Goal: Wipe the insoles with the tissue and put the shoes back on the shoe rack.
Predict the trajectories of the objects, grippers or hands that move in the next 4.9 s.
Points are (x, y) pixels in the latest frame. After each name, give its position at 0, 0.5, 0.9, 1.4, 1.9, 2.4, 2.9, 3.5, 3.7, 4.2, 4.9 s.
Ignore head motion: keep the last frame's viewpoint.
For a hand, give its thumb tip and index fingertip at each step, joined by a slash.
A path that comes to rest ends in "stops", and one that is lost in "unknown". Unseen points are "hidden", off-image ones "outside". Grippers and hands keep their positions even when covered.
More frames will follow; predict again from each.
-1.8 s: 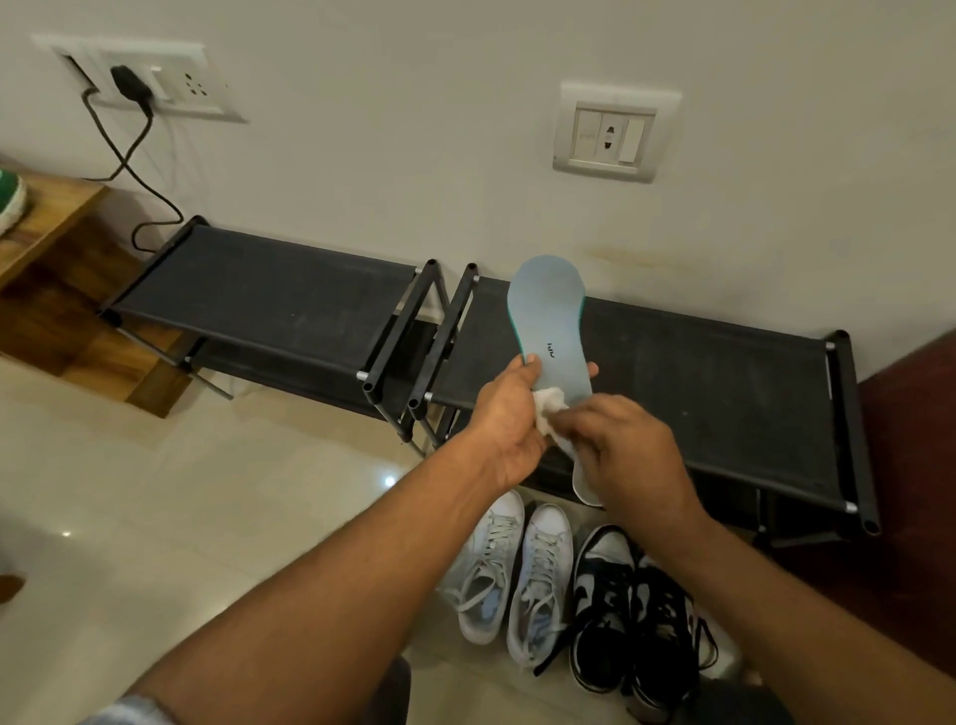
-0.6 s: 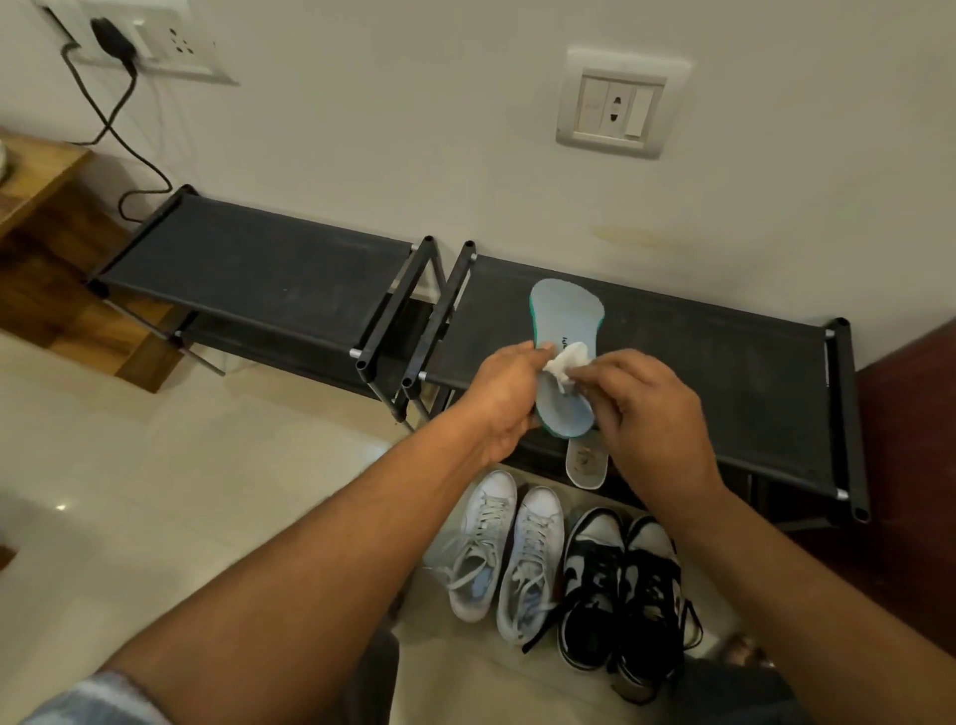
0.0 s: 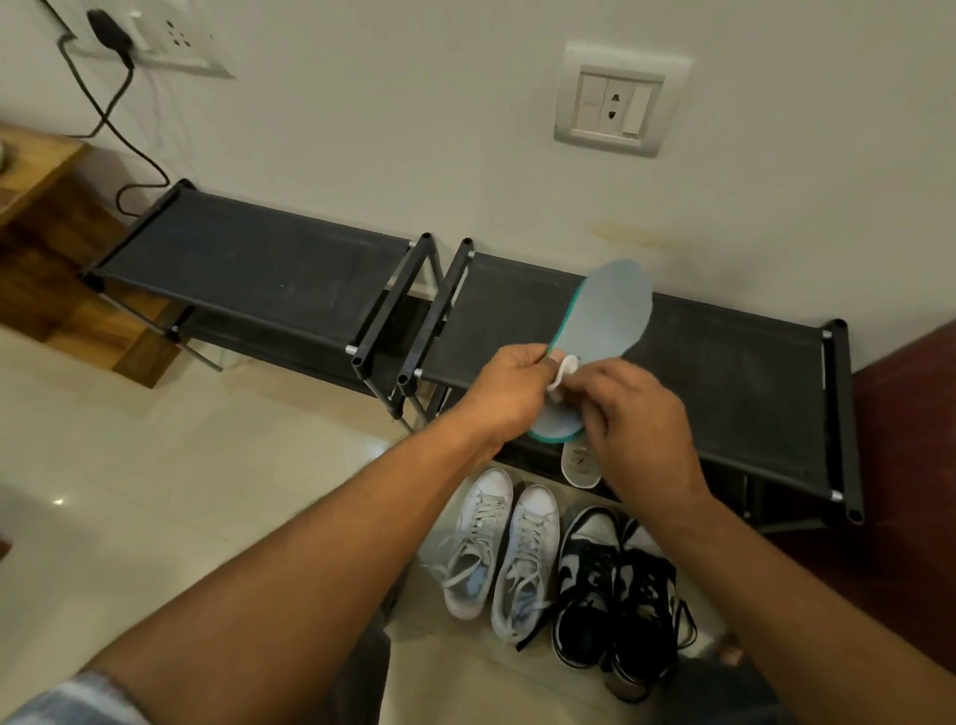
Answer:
light blue insole: (595, 341) (572, 369) (601, 349) (628, 353) (638, 349) (612, 353) (573, 395) (596, 396) (612, 370) (598, 391) (589, 396)
white tissue: (562, 372) (570, 363) (573, 366) (557, 364) (553, 375) (557, 371) (573, 356) (582, 351) (567, 363) (551, 378) (606, 339)
left hand: (558, 350)/(580, 374) (560, 348)/(580, 374) (570, 340)/(585, 382) (595, 389)/(600, 399) (569, 433)/(592, 395) (558, 438)/(590, 389) (555, 436)/(593, 384) (566, 434)/(594, 384) (587, 412)/(597, 381) (577, 430)/(604, 383) (575, 429)/(601, 361)
right hand: (579, 403)/(564, 386) (590, 389)/(577, 374) (594, 386)/(582, 372) (588, 391)/(576, 375) (580, 398)/(565, 384) (587, 395)/(573, 382) (602, 380)/(591, 365) (610, 378)/(596, 359) (600, 387)/(589, 369) (585, 409)/(564, 379) (639, 365)/(623, 339)

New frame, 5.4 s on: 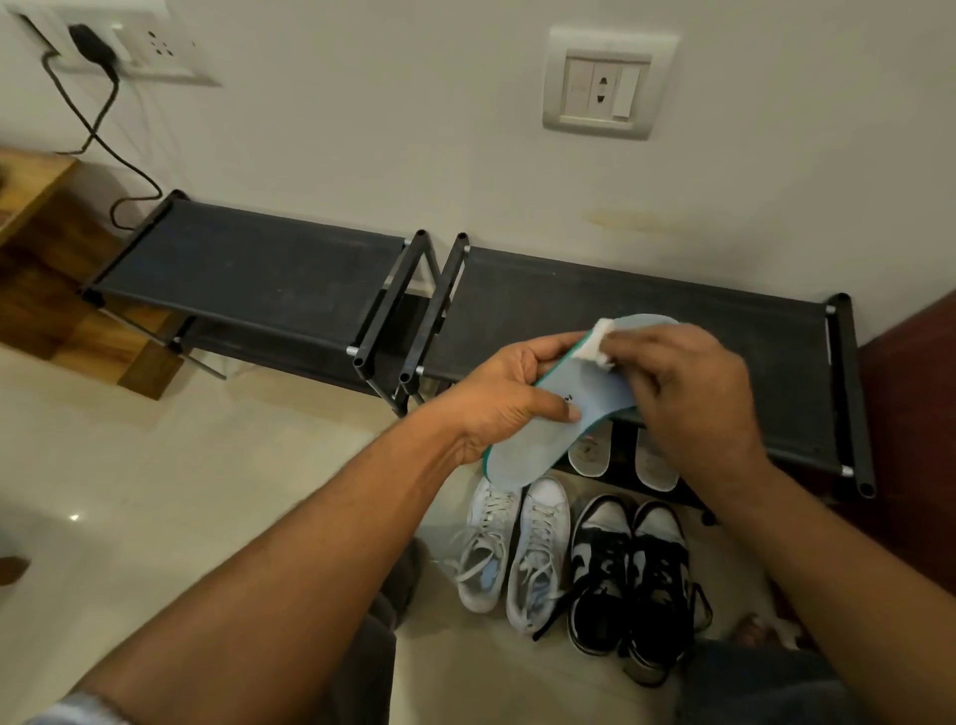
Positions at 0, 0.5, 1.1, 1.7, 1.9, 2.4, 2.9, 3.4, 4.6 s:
light blue insole: (586, 389) (601, 373) (601, 376) (582, 393) (575, 380) (560, 346) (565, 343) (565, 363) (562, 389)
white tissue: (596, 342) (558, 361) (561, 361) (570, 354) (600, 331) (569, 361) (561, 372) (559, 363) (601, 339)
left hand: (573, 419)/(598, 346) (571, 419)/(597, 346) (575, 417)/(600, 348) (585, 418)/(599, 382) (574, 402)/(598, 365) (556, 360)/(572, 332) (558, 370)/(578, 339) (560, 379)/(585, 350) (555, 337)/(579, 352)
right hand: (627, 367)/(611, 344) (593, 385)/(576, 366) (594, 386)/(576, 359) (601, 367)/(584, 337) (631, 355)/(613, 316) (590, 389)/(577, 365) (580, 395)/(562, 380) (586, 392)/(569, 375) (629, 353)/(610, 336)

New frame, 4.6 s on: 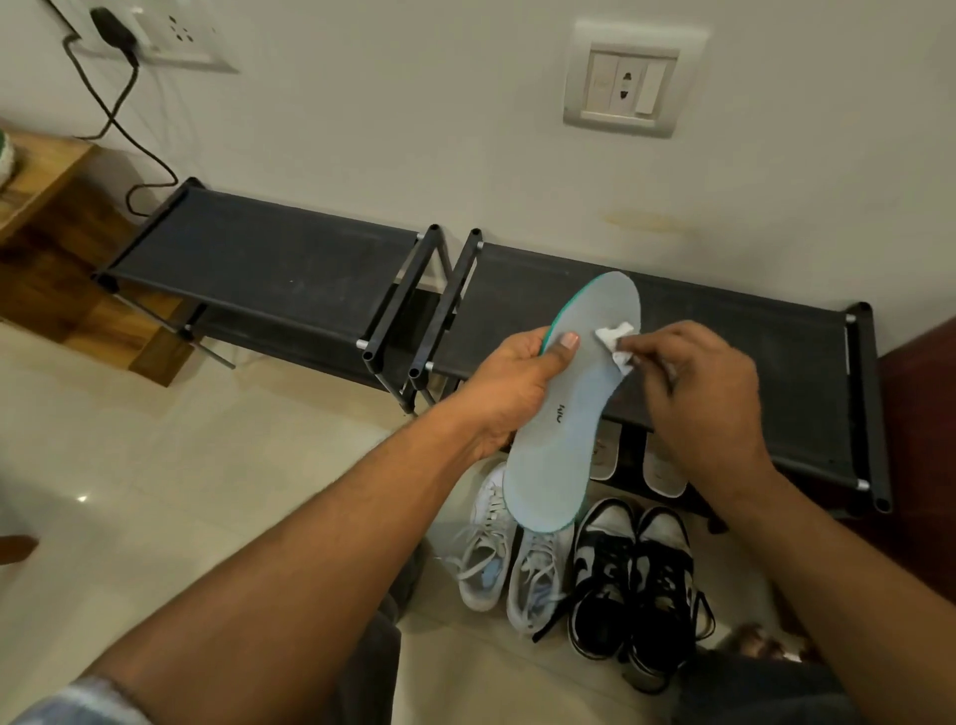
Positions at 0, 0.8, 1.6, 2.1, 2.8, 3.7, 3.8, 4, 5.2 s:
light blue insole: (574, 392) (569, 393) (565, 391) (567, 386) (572, 395) (576, 426) (577, 430) (577, 425) (556, 444)
white tissue: (615, 342) (608, 348) (586, 355) (608, 337) (592, 360) (613, 337) (588, 347) (619, 332) (567, 359)
left hand: (569, 338)/(593, 354) (571, 342)/(594, 356) (573, 341)/(597, 348) (568, 331)/(590, 340) (579, 345)/(603, 349) (601, 406)/(614, 378) (601, 412)/(614, 386) (602, 408)/(618, 376) (589, 402)/(605, 358)
right hand: (644, 357)/(626, 339) (638, 363)/(624, 344) (615, 378)/(596, 363) (630, 359)/(616, 342) (615, 374)/(602, 361) (642, 352)/(628, 335) (620, 371)/(601, 352) (647, 348)/(631, 332) (603, 382)/(583, 361)

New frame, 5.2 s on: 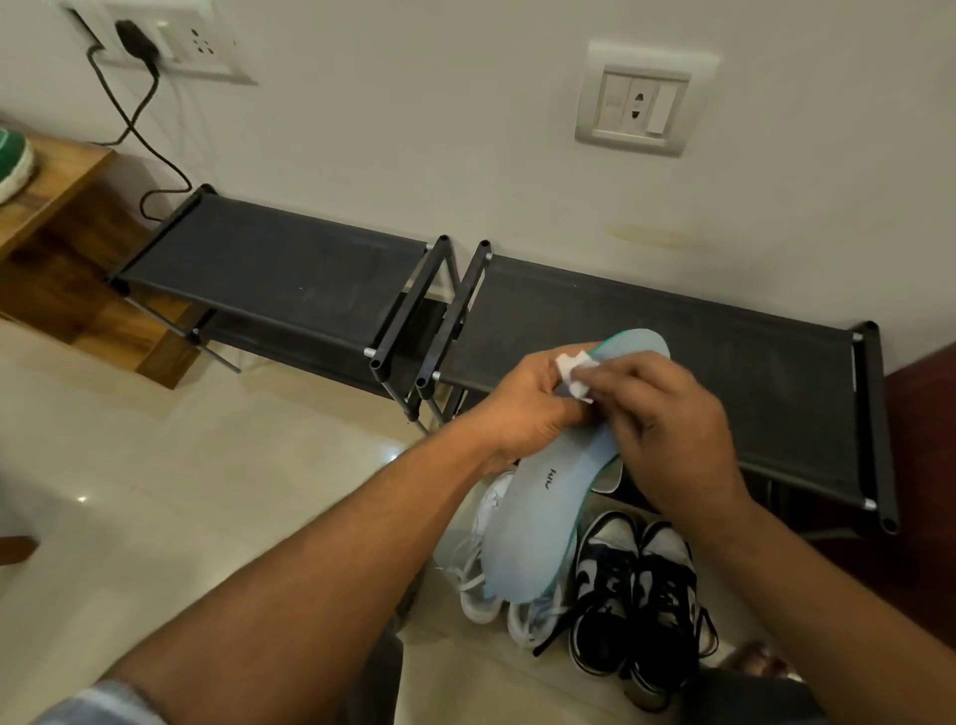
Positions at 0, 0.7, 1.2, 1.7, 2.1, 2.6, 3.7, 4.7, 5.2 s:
light blue insole: (563, 456) (568, 456) (563, 448) (557, 451) (566, 460) (560, 465) (564, 481) (542, 411) (548, 414)
white tissue: (575, 372) (615, 343) (639, 333) (608, 353) (615, 359) (600, 369) (615, 355) (537, 441) (640, 452)
left hand: (596, 415)/(613, 371) (608, 419)/(620, 372) (601, 406)/(610, 344) (594, 381)/(590, 353) (588, 370)/(599, 355) (593, 385)/(607, 379) (599, 394)/(619, 385) (542, 340)/(550, 334) (541, 336)/(547, 330)
right hand: (611, 395)/(591, 375) (648, 367)/(628, 340) (658, 362)/(644, 339) (622, 382)/(613, 342) (647, 371)/(629, 349) (633, 382)/(619, 368) (660, 368)/(632, 346) (564, 471)/(541, 441) (643, 429)/(615, 440)

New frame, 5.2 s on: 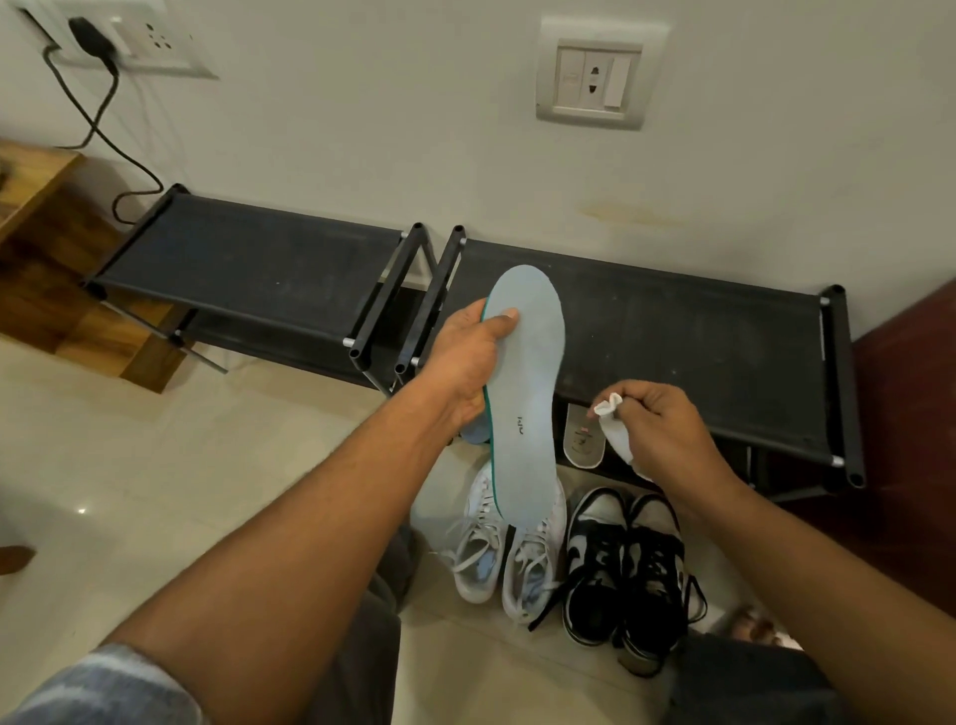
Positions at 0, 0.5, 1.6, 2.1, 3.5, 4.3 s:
light blue insole: (523, 392) (535, 399) (534, 483) (531, 514) (532, 425) (529, 418)
white tissue: (612, 423) (579, 446) (558, 503) (550, 529) (554, 474) (540, 477)
light blue insole: (476, 428) (476, 428) (476, 428) (476, 428) (473, 403) (478, 403)
left hand: (512, 315)/(519, 310) (523, 322)/(532, 318) (516, 527)/(519, 480) (516, 552)/(514, 513) (501, 421)/(503, 434) (468, 424)/(470, 432)
right hand: (615, 400)/(588, 413) (546, 443)/(536, 448) (540, 526)/(539, 512) (532, 551)/(536, 529) (536, 488)/(542, 489) (532, 464)/(535, 468)

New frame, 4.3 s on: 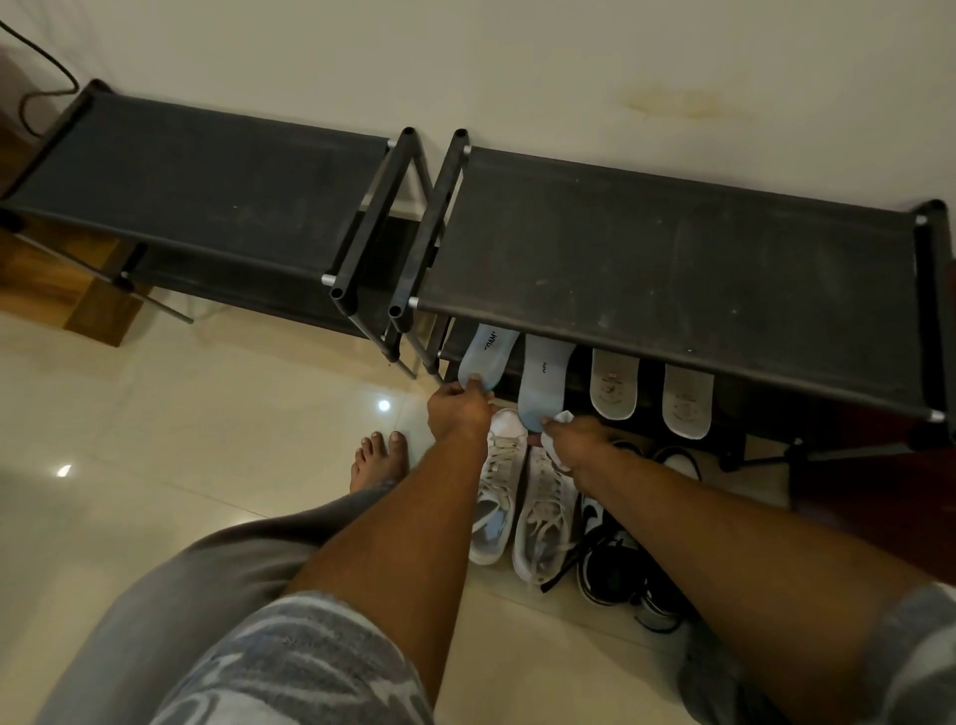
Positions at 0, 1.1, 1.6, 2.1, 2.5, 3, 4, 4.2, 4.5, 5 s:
white tissue: (557, 433) (553, 409) (561, 420) (644, 411) (650, 395) (639, 392) (703, 453) (733, 469) (731, 411) (614, 318)
beige insole: (614, 383) (614, 383) (614, 383) (614, 383) (614, 383) (613, 377) (634, 448) (629, 493) (675, 391) (760, 242)
left hand: (473, 375)/(476, 384) (482, 371)/(483, 382) (474, 373)/(472, 383) (545, 428)/(549, 441) (607, 399)/(604, 414) (600, 397)/(601, 402) (552, 464)/(555, 462) (512, 480)/(529, 489) (523, 407)/(555, 406) (604, 278)/(650, 297)
right hand: (548, 419)/(551, 424) (543, 390)/(544, 400) (544, 404)/(550, 413) (618, 420)/(630, 421) (625, 397)/(650, 416) (619, 400)/(642, 416) (669, 457)/(674, 485) (728, 428)/(685, 448) (749, 402)/(716, 357) (637, 333)/(612, 318)

